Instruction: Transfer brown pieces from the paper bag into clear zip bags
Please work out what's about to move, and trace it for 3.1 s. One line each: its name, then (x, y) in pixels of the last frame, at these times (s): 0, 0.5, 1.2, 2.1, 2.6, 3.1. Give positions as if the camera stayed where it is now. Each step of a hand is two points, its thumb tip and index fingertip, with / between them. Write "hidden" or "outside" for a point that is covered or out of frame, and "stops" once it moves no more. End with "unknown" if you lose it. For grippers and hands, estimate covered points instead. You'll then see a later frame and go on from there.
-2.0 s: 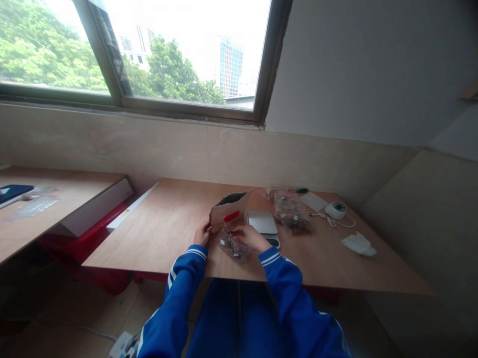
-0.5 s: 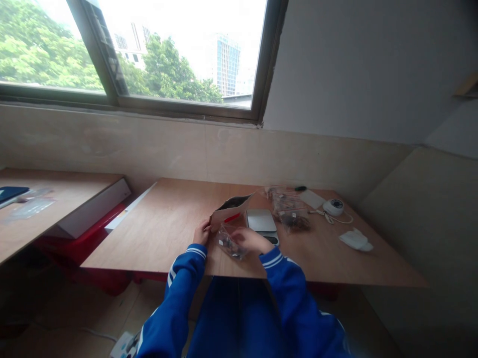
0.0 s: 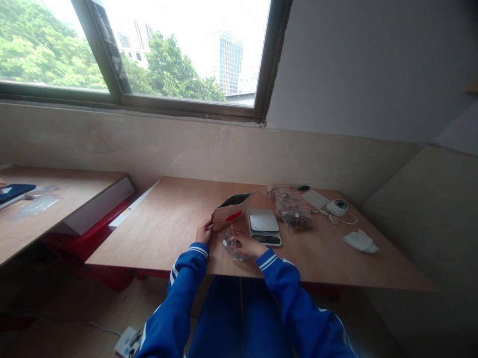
right hand: (234, 251)/(225, 244) (241, 232)/(234, 228) (236, 199)/(233, 188) (238, 251)/(227, 238) unknown

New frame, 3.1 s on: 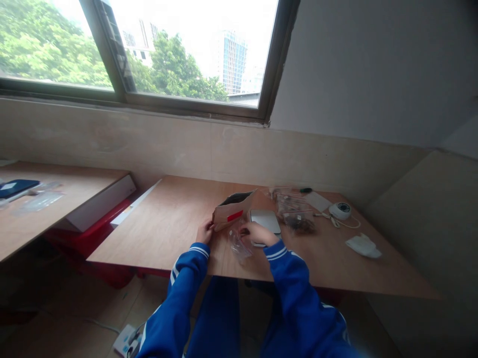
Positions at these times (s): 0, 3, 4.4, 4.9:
clear zip bag with dark pieces: (240, 244) (242, 240) (229, 239) (185, 233)
left hand: (215, 225)/(217, 219) (216, 225)/(218, 220) (224, 243)/(228, 239) (182, 230)/(188, 235)
right hand: (243, 239)/(237, 238) (243, 230)/(242, 234) (237, 246)/(235, 247) (254, 242)/(250, 239)

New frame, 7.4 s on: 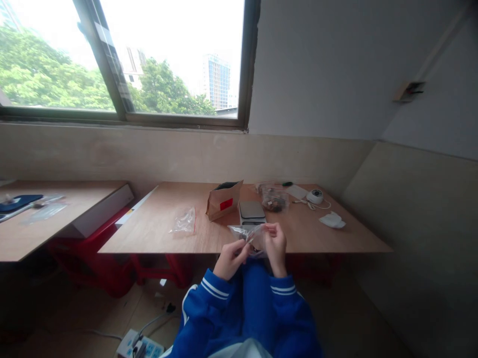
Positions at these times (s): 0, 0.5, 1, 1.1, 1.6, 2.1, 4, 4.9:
clear zip bag with brown pieces: (252, 241) (235, 244) (234, 228) (234, 226) (229, 223) stops
right hand: (261, 224)/(262, 229) (251, 227)/(251, 232) (245, 225)/(242, 223) (241, 225)/(238, 221) (226, 224)/(227, 217) (234, 214)/(235, 211) (238, 216)/(235, 216) (228, 222)/(228, 219)

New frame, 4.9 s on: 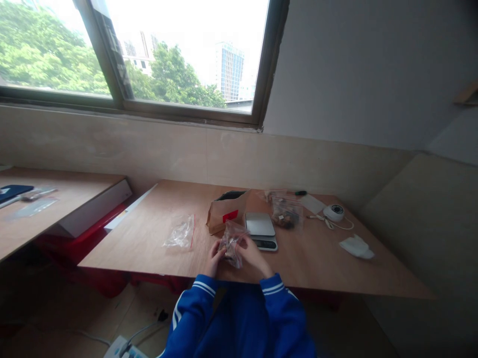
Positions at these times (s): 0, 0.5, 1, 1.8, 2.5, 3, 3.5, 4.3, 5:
thin light brown slice: hidden hidden hidden hidden hidden hidden hidden (252, 216) (232, 194)
right hand: (232, 244)/(232, 237) (233, 249)/(234, 237) (256, 216)/(259, 203) (233, 201)/(236, 191) (236, 254)/(237, 248) (228, 271)/(227, 247) (234, 251)/(233, 248) (260, 222)/(257, 217) (235, 195)/(227, 195)

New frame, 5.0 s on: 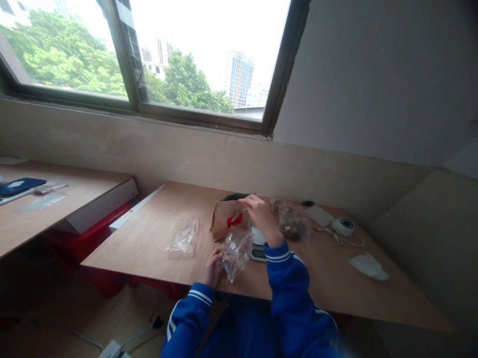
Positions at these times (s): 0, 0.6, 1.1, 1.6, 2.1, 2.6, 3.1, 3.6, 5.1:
clear zip bag with brown pieces: (236, 253) (234, 254) (237, 268) (239, 284) (240, 278) (245, 271) (240, 253) (241, 252) (234, 252)
small brown piece: hidden (222, 239) (215, 239) (222, 245) (229, 250) hidden hidden hidden hidden
left hand: (224, 254)/(225, 249) (223, 253)/(225, 248) (230, 257)/(230, 251) (236, 264)/(236, 260) (235, 262)/(236, 261) (234, 260)/(235, 259) (228, 256)/(231, 250) (230, 254)/(230, 247) (223, 251)/(223, 250)
right hand: (243, 202)/(236, 202) (240, 189)/(236, 189) (221, 238)/(216, 238) (226, 257)/(220, 249) (235, 255)/(231, 251) (242, 203)/(236, 198) (266, 249)/(263, 244) (238, 270)/(236, 254) (249, 251)/(247, 244)

